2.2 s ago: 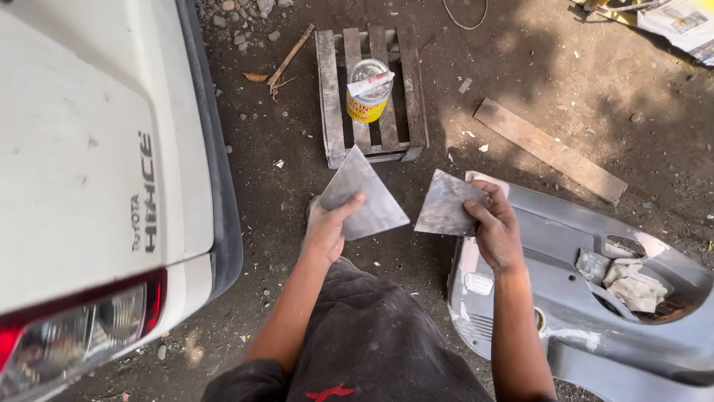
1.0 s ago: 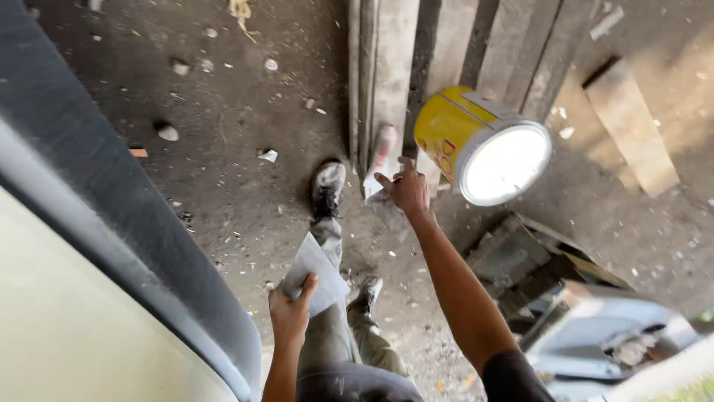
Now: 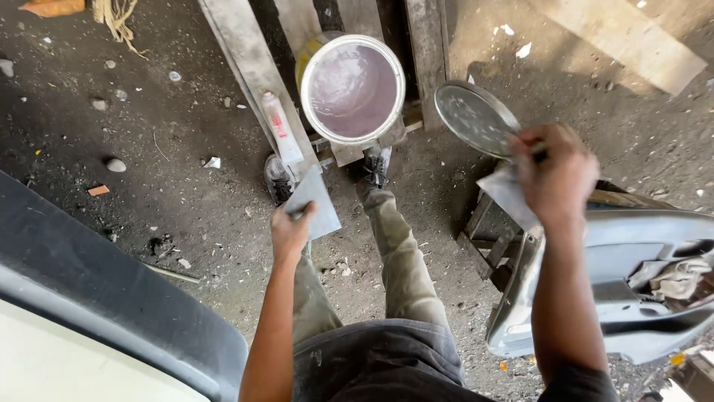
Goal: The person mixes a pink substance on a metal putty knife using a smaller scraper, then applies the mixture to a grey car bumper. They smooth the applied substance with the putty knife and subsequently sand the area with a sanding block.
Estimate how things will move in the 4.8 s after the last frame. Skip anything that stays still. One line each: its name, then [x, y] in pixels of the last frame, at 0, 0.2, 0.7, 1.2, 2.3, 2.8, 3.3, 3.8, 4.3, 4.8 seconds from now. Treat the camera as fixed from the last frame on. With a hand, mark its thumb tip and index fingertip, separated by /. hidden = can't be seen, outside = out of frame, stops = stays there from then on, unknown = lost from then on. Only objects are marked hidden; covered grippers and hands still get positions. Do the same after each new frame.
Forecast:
large metal putty knife: [314, 207] [319, 231] [319, 232] [337, 173] [302, 107] [280, 153] [311, 157] [278, 159] [319, 120] [255, 149]
small metal scraper: [509, 194] [446, 155] [414, 210] [370, 104] [387, 113] [347, 122] [346, 68] [331, 87] [363, 130] [360, 106]
round metal can lid: [479, 119] [446, 99] [414, 92] stops
left hand: [318, 210]/[311, 214] [322, 227]/[305, 235] [322, 232]/[311, 242] [344, 189]/[345, 177] [305, 114]/[304, 118] [264, 155]/[272, 137] [303, 159]/[304, 151] [276, 165]/[273, 152] [311, 139]/[316, 149] [241, 163]/[243, 153]
right hand: [513, 141]/[525, 147] [442, 118]/[449, 120] [398, 190]/[417, 185] [383, 114]/[385, 110] [399, 121]/[397, 118] [360, 151]/[339, 144] [333, 104]/[332, 91] [337, 92]/[331, 85] [385, 142]/[362, 139] [379, 112]/[356, 105]

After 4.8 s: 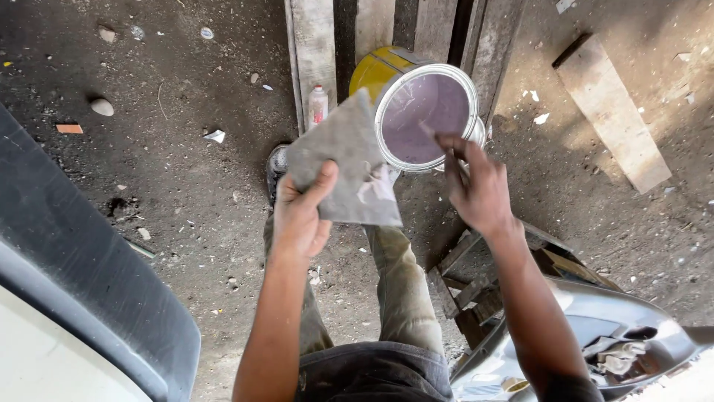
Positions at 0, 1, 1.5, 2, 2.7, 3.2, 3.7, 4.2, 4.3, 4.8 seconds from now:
large metal putty knife: [346, 165] [407, 146] [421, 180] [412, 177] [327, 190] [373, 136] [431, 182] [422, 200] [419, 196] [352, 198]
small metal scraper: [444, 146] [482, 187] [505, 178] [471, 219] [474, 183] [476, 156] [501, 168] [456, 164] [453, 163] [379, 160]
round metal can lid: [476, 135] [476, 135] [476, 135] [476, 135] [476, 135] [476, 135] [476, 135] [476, 135] [476, 135] [495, 137]
left hand: [329, 176]/[330, 165] [394, 153]/[392, 167] [408, 198]/[406, 199] [404, 191]/[402, 187] [313, 194]/[319, 190] [366, 141]/[369, 150] [414, 176]/[416, 168] [412, 203]/[411, 201] [405, 199]/[404, 189] [338, 203]/[338, 193]
right hand: [461, 158]/[442, 144] [495, 203]/[498, 197] [485, 200]/[476, 190] [448, 247]/[446, 232] [407, 117]/[404, 104] [490, 177]/[482, 172] [509, 199]/[487, 186] [481, 175]/[478, 173] [458, 172]/[459, 171] [481, 183]/[490, 182]

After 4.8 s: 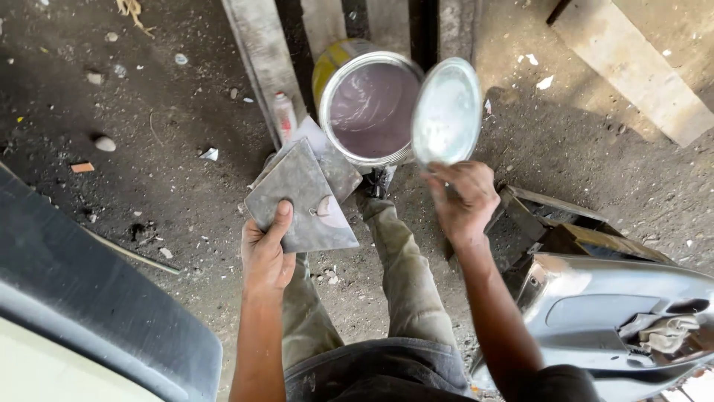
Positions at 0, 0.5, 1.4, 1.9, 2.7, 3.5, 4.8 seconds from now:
large metal putty knife: [300, 201] [229, 241] outside hidden hidden hidden hidden
small metal scraper: [322, 160] [243, 193] hidden hidden hidden hidden hidden
white hardener tube with red print: [284, 117] [284, 117] outside hidden hidden hidden hidden
round metal can lid: [446, 116] [373, 124] stops
left hand: [284, 208]/[285, 199] [212, 248]/[216, 237] outside unknown
right hand: [434, 168]/[443, 165] [297, 195]/[304, 181] outside unknown

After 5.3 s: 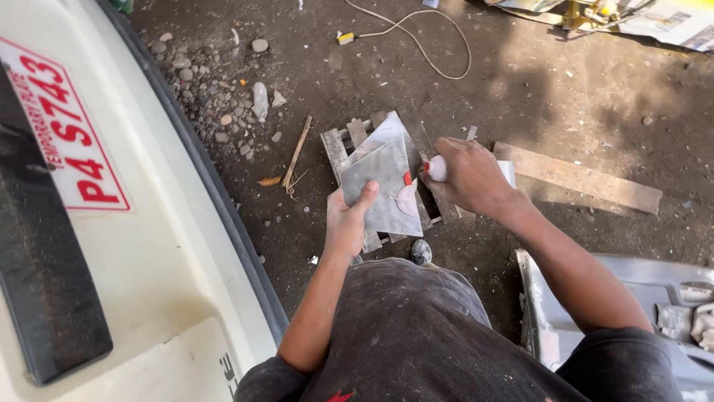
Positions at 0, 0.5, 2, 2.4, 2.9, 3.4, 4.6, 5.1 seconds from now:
large metal putty knife: [382, 190] [397, 187] [391, 218] [384, 247] [423, 221] [484, 322] [545, 385] [538, 362]
small metal scraper: [387, 135] [401, 132] [370, 188] [365, 223] [442, 185] [531, 329] outside outside
white hardener tube with red print: [469, 172] [467, 177] [427, 183] [401, 192] [398, 180] stops
left hand: [374, 184]/[379, 183] [392, 179]/[393, 179] [389, 215]/[387, 222] [381, 246]/[384, 254] [417, 215]/[417, 219] [487, 308]/[495, 310] [548, 386]/[547, 369] [542, 362]/[539, 349]
right hand: [431, 177]/[444, 164] [442, 191]/[443, 169] [410, 172]/[421, 169] [392, 183]/[400, 174] [460, 177]/[430, 185] [547, 351]/[529, 319] outside outside

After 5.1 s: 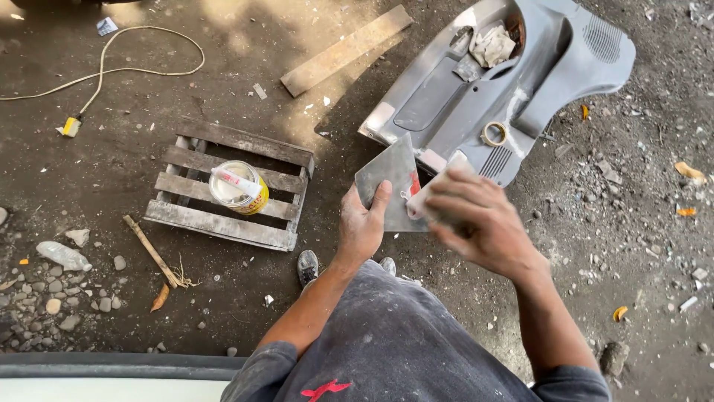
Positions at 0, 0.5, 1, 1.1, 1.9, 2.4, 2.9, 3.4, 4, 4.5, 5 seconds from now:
large metal putty knife: [390, 186] [388, 186] [383, 199] [397, 204] [378, 209] [380, 210] [380, 205] [381, 194] [370, 177] [375, 196] [377, 189]
small metal scraper: [444, 191] [426, 200] [466, 198] [464, 196] [428, 229] [438, 214] [412, 218] [459, 200] [425, 208] [431, 194] [415, 207]
left hand: [388, 184]/[386, 178] [387, 186]/[385, 182] [370, 190]/[377, 182] [393, 203]/[395, 199] [372, 207]/[375, 197] [377, 207]/[377, 202] [380, 204]/[378, 199] [375, 192]/[377, 188] [371, 183]/[367, 163] [364, 191]/[365, 185] [374, 189]/[375, 186]
right hand: [438, 229]/[433, 198] [416, 238]/[407, 205] [450, 245]/[440, 217] [449, 239]/[449, 209] [416, 264]/[420, 236] [421, 255]/[417, 231] [406, 246]/[399, 225] [444, 240]/[440, 218] [415, 242]/[412, 220] [427, 226]/[428, 202] [411, 238]/[398, 217]

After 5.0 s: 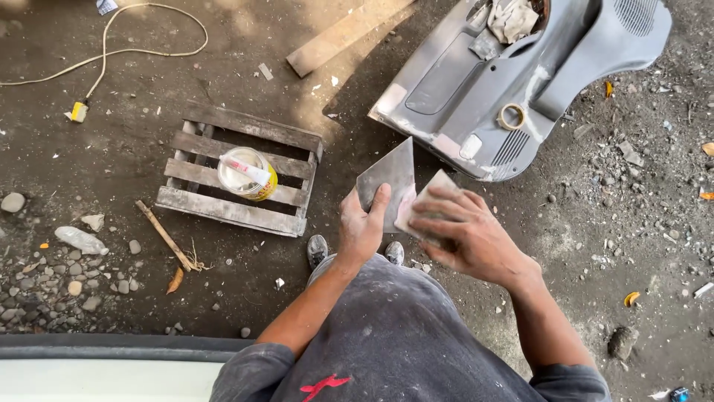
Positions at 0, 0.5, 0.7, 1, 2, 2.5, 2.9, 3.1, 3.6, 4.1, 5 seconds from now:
large metal putty knife: [389, 186] [391, 193] [386, 189] [391, 192] [385, 198] [372, 183] [369, 213] [378, 218] [380, 214] [380, 203] [336, 111]
small metal scraper: [430, 208] [444, 212] [479, 191] [452, 195] [459, 204] [421, 228] [456, 220] [424, 243] [417, 233] [403, 220] [408, 83]
left hand: [387, 187]/[387, 183] [377, 183]/[379, 174] [380, 184]/[381, 179] [387, 190]/[387, 188] [380, 195]/[385, 194] [370, 190]/[367, 170] [362, 209]/[365, 202] [375, 215]/[376, 211] [376, 214]/[378, 207] [376, 210]/[382, 200] [329, 102]/[336, 106]
right hand: [425, 240]/[412, 218] [437, 248]/[435, 213] [454, 232]/[448, 206] [444, 234]/[441, 204] [443, 245]/[438, 211] [413, 273]/[403, 249] [437, 265]/[429, 239] [415, 287]/[402, 260] [408, 283]/[396, 256] [391, 260]/[385, 234] [399, 121]/[390, 98]

